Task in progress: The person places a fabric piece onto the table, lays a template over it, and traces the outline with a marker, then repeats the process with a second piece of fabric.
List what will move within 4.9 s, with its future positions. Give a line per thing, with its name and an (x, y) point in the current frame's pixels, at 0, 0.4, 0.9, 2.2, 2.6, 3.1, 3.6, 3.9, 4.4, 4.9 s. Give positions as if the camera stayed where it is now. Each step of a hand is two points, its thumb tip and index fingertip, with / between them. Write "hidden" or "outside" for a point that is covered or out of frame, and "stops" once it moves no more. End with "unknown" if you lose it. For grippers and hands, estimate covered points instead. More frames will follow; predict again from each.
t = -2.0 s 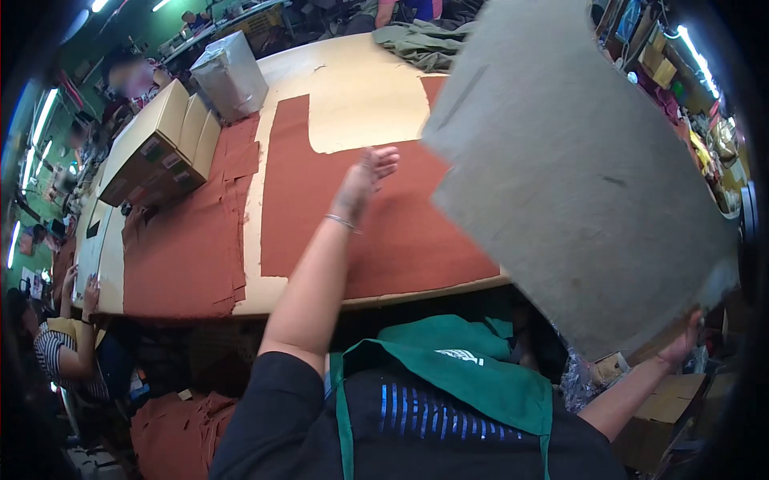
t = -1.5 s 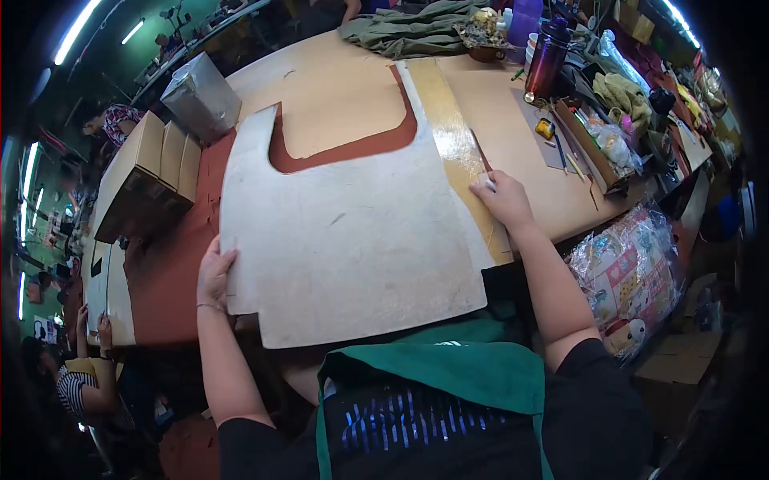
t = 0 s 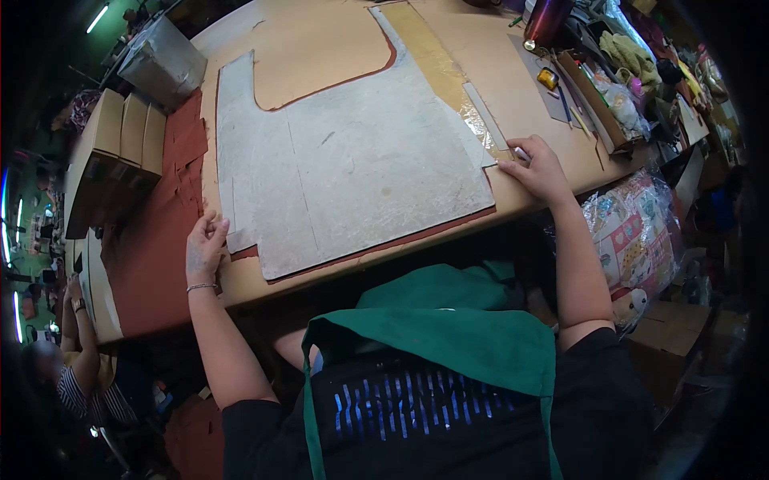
white marker pen: (521, 154) (518, 153) (517, 154) (513, 152) (511, 148) (239, 249) (255, 235) (308, 229) (401, 243) (313, 266)
left hand: (226, 221)/(216, 212) (237, 229)/(224, 217) (234, 238)/(222, 217) (235, 243)/(220, 216) stops
right hand: (503, 160)/(512, 143) (501, 158)/(507, 144) (499, 158)/(507, 143) (499, 157)/(508, 142) (514, 123)/(497, 129) (235, 257)/(236, 252) (244, 244)/(254, 240) (297, 237)/(303, 237) (396, 249)/(393, 242) (317, 272)/(315, 265)

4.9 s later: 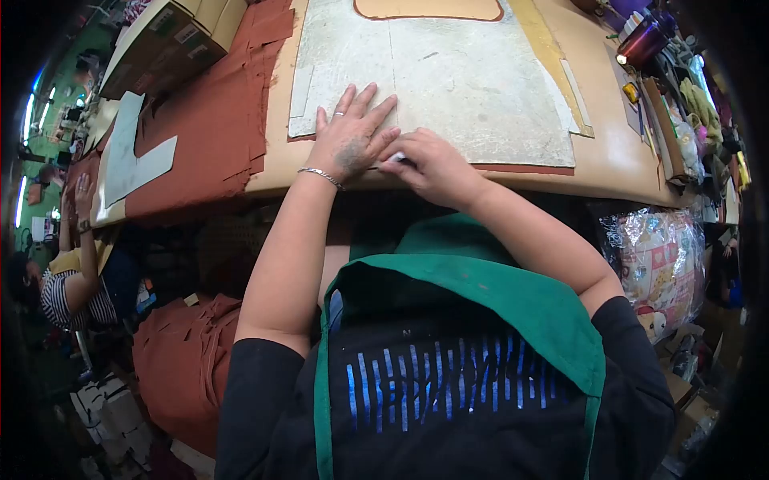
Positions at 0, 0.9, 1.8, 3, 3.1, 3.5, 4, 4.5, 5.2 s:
white marker pen: (392, 160) (591, 133) (602, 136) (570, 97) (576, 91) (572, 90) (572, 93) (577, 94) outside
left hand: (395, 134)/(390, 101) (549, 155)/(562, 137) (586, 153)/(584, 135) (404, 92)/(387, 69) (405, 92)/(390, 68) (408, 93)/(397, 67) (407, 91)/(394, 68) (358, 63)/(347, 58) outside
right hand: (394, 167)/(394, 160) (590, 132)/(585, 135) (609, 133)/(598, 129) (570, 93)/(563, 91) (575, 87)/(567, 85) (571, 87)/(565, 88) (571, 86)/(564, 95) (577, 87)/(567, 89) outside

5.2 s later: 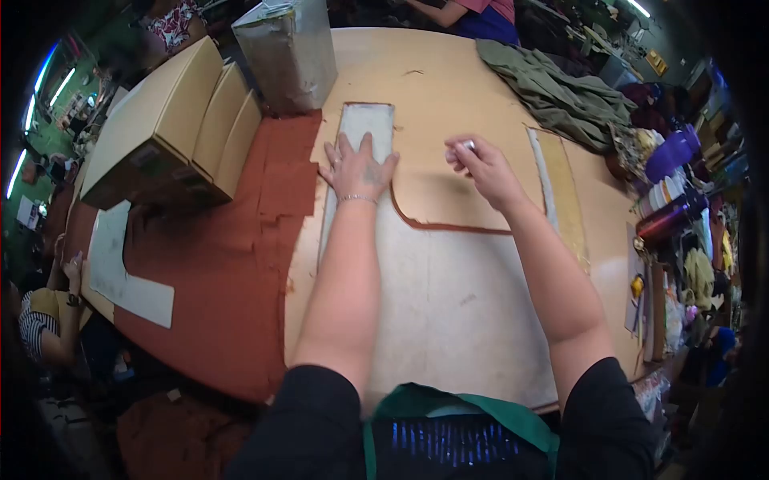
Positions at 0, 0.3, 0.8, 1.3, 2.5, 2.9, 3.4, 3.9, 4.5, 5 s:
white marker pen: (461, 149) (396, 90) (393, 94) (391, 97) (366, 91) (359, 98) (414, 104) (404, 157) (403, 184) (457, 222)
left hand: (395, 159)/(368, 134) (391, 155)/(369, 129) (386, 154)/(372, 128) (381, 152)/(369, 131) (383, 149)/(373, 125) (382, 149)/(372, 125) (381, 147)/(372, 125) (380, 146)/(372, 126) (402, 258)/(369, 192) unknown
right hand: (459, 146)/(448, 145) (393, 95)/(393, 94) (387, 100)/(389, 100) (388, 102)/(392, 102) (365, 88)/(366, 89) (360, 96)/(360, 95) (410, 104)/(415, 103) (397, 157)/(403, 156) (396, 187)/(400, 183) (455, 224)/(455, 223)

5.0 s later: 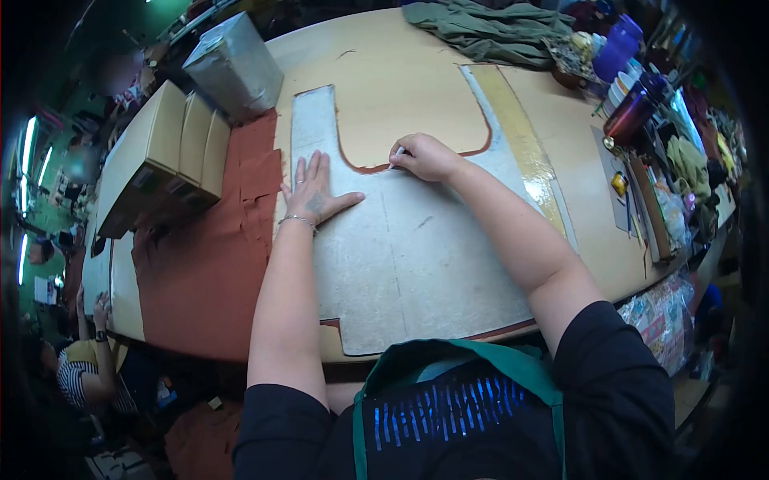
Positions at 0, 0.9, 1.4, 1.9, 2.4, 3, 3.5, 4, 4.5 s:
white marker pen: (396, 157) (541, 129) (546, 129) (539, 131) (472, 137) (437, 148) (481, 101) (466, 58) (468, 59)
right hand: (394, 159)/(397, 160) (534, 128)/(539, 133) (532, 139)/(539, 138) (534, 134)/(538, 134) (463, 129)/(465, 140) (436, 144)/(439, 148) (476, 98)/(482, 99) (460, 51)/(463, 57) (468, 55)/(473, 57)

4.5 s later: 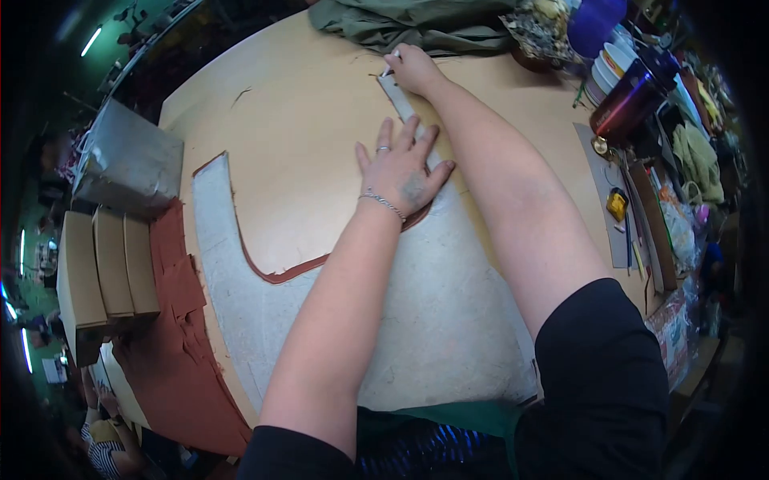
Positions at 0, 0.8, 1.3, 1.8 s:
white marker pen: (392, 62) (484, 108) (530, 187) (603, 373)
left hand: (448, 165)/(430, 128) (461, 184)/(431, 130) (531, 316)/(518, 261) (528, 328)/(519, 273)
right hand: (390, 57)/(398, 56) (479, 109)/(485, 110) (528, 190)/(532, 188) (602, 373)/(605, 371)

